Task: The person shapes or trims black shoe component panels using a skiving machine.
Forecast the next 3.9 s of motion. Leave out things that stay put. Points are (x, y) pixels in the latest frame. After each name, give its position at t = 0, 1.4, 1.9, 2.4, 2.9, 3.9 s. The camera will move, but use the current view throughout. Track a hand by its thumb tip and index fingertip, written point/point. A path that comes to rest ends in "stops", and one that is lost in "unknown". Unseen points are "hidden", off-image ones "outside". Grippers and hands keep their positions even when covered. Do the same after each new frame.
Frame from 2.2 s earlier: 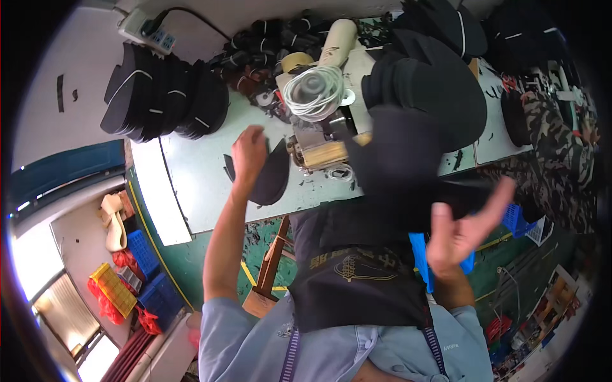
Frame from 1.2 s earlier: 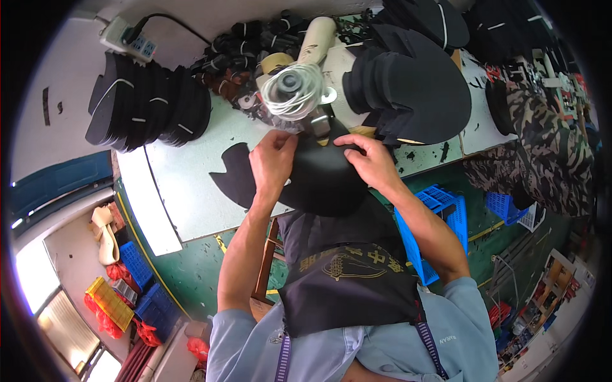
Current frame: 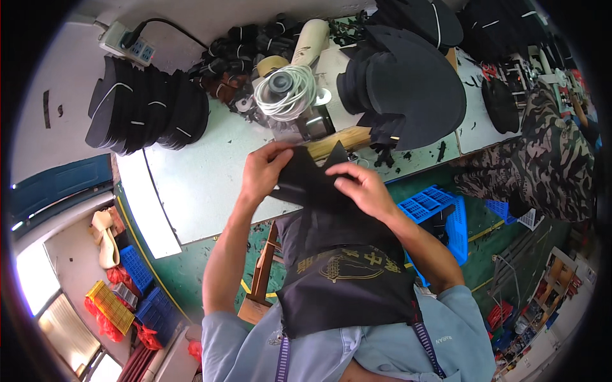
black shoe panel: (312, 181) (414, 92) hidden hidden hidden hidden
stack of skived black panels: (402, 90) (413, 89) (401, 99) (413, 165) (346, 219) (272, 271)
left hand: (291, 156)/(294, 152) (351, 86)/(328, 82) (380, 58)/(359, 78) (411, 111)/(383, 116) (328, 213)/(325, 192) (240, 269)/(254, 240)
right hand: (337, 184)/(328, 172) (462, 106)/(471, 84) (435, 95)/(432, 80) (440, 183)/(437, 153) (381, 219)/(376, 188) (321, 184)/(322, 179)

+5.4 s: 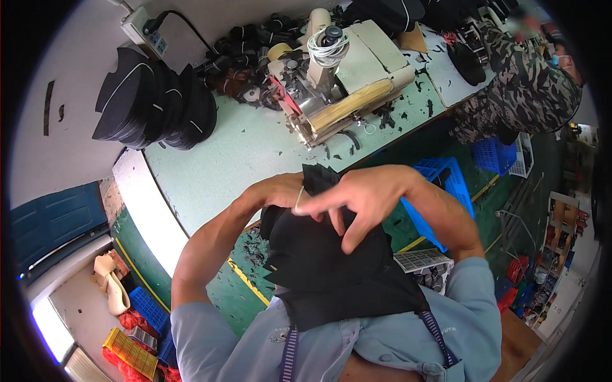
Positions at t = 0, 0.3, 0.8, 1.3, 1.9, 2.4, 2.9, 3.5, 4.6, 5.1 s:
stack of skived black panels: (308, 239) (319, 227) (368, 183) (447, 86) (430, 60) stops
white elastic band: (299, 199) (336, 199) (384, 179) (457, 85) (437, 60) stops
bundle of black shoe panels: (127, 100) (127, 100) (127, 100) (127, 100) (127, 100) (124, 95) (111, 143) (258, 179) (220, 206) (221, 198)
white elastic band: (122, 82) (122, 82) (122, 82) (122, 82) (122, 82) (117, 86) (116, 157) (271, 171) hidden hidden
left hand: (316, 220)/(323, 207) (294, 214)/(297, 188) (350, 163)/(351, 152) (457, 58)/(439, 59) (266, 132)/(268, 130) (120, 132)/(131, 131) (130, 193)/(139, 171) (226, 213)/(233, 198) (233, 217)/(210, 216) (242, 212)/(216, 201)
right hand: (345, 248)/(295, 209) (385, 215)/(386, 220) (419, 234)/(418, 215) (468, 107)/(466, 99) (390, 144)/(385, 145) (146, 74)/(164, 80) (134, 162)/(140, 115) (309, 196)/(312, 198) (254, 201)/(256, 188) (228, 202)/(238, 195)

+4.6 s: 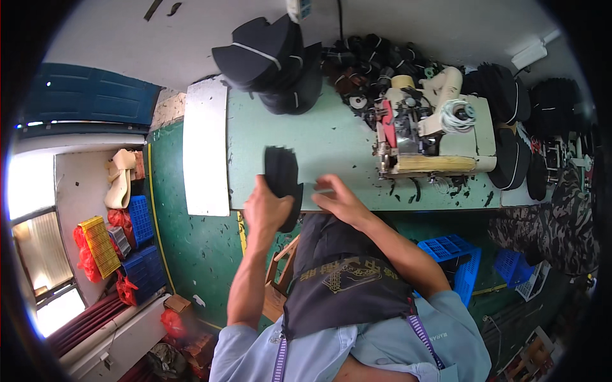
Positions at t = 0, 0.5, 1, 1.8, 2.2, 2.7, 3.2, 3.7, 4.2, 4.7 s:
bundle of black shoe panels: (282, 183) (283, 176) (287, 174) (288, 170) (288, 168) (228, 191) (257, 183) (258, 183) (213, 226) (244, 201)
pile of black shoe panels: hidden hidden hidden hidden hidden (328, 154) (315, 154) stops
pile of black shoe panels: hidden hidden hidden hidden hidden hidden hidden hidden (242, 142) (256, 142)
left hand: (286, 198)/(265, 185) (297, 199)/(275, 174) (301, 195)/(283, 172) (294, 186)/(281, 168) (285, 180)/(273, 166) (217, 196)/(212, 185) (272, 202)/(252, 186) (272, 203)/(256, 180) (207, 234)/(204, 225) (248, 208)/(238, 194)
right hand: (314, 196)/(319, 185) (290, 184)/(300, 181) (298, 181)/(305, 178) (290, 174)/(298, 175) (289, 179)/(303, 174) (350, 159)/(366, 144) (259, 193)/(278, 183) (269, 187)/(278, 183) (240, 177)/(230, 160) (275, 194)/(287, 177)

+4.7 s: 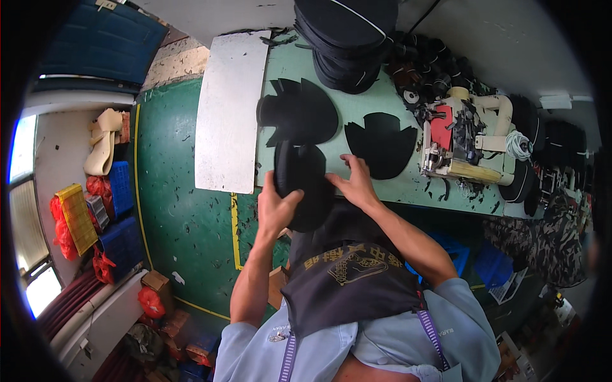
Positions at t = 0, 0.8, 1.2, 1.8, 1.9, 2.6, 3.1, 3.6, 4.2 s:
bundle of black shoe panels: (300, 181) (335, 167) (338, 166) (325, 169) (303, 173) (323, 160) (323, 167) (247, 206) (304, 176)
left hand: (298, 190)/(281, 171) (342, 188)/(326, 165) (345, 188)/(328, 164) (323, 178)/(311, 161) (295, 175)/(286, 161) (328, 182)/(309, 156) (331, 180)/(312, 155) (231, 215)/(227, 200) (304, 183)/(292, 168)
right hand: (325, 176)/(336, 159) (339, 178)/(342, 174) (339, 173)/(341, 172) (353, 173)/(357, 164) (384, 165)/(385, 155) (318, 170)/(332, 164) (331, 166)/(332, 160) (336, 134)/(329, 119) (319, 178)/(328, 163)

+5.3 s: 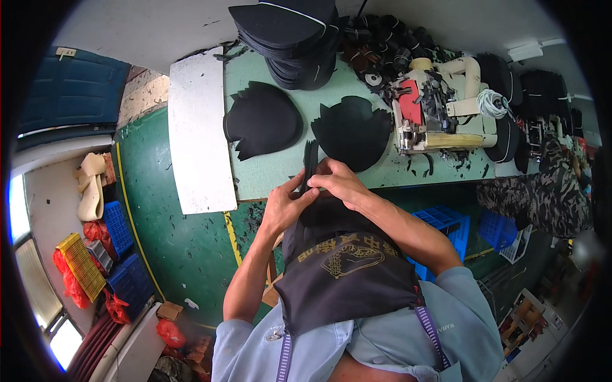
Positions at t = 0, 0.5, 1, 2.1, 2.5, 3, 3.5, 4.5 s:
bundle of black shoe panels: (310, 170) (302, 172) (261, 121) hidden hidden hidden hidden hidden
pile of black shoe panels: (352, 133) (352, 133) (347, 137) (349, 137) (372, 152) hidden hidden hidden
pile of black shoe panels: (263, 119) (263, 119) (263, 119) (280, 134) (348, 142) (368, 137) stops
black shoe panel: hidden hidden hidden hidden hidden (356, 147) (429, 165) (499, 123)
left hand: (316, 191)/(300, 170) (297, 187)/(291, 170) (254, 150)/(244, 149) (266, 132)/(264, 110) (340, 125)/(347, 103) (354, 131)/(356, 122) (423, 131)/(417, 127) (358, 120)/(361, 104)
right hand: (311, 181)/(315, 176) (318, 178)/(319, 165) (379, 144)/(390, 134) (370, 141)/(375, 131) (389, 189)/(390, 184) (413, 198)/(412, 189) (449, 167)/(450, 148) (505, 160)/(518, 150)

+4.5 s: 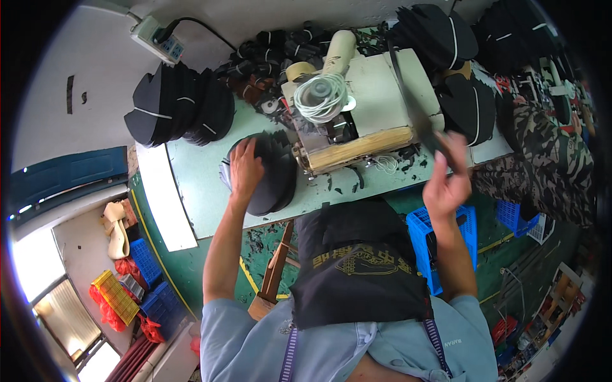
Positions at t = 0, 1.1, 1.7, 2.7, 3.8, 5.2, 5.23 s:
black shoe panel: (413, 105) (416, 89) stops
black shoe panel: (262, 172) (351, 179) (413, 118) (467, 120) (467, 164) (507, 151) (503, 150)
black shoe panel: hidden hidden (364, 132) (403, 142) (380, 201) (316, 243) (313, 245)
left hand: (260, 156)/(258, 139) (322, 138)/(317, 134) (259, 161)/(256, 149) (377, 173)/(393, 156) (357, 215)/(369, 204) (276, 255)/(280, 245) (275, 255)/(280, 245)
right hand: (438, 157)/(455, 136) (379, 178)/(384, 159) (444, 129)/(445, 118) (503, 107)/(504, 88) (501, 153)/(502, 146) (554, 147)/(563, 121) (545, 140)/(557, 114)

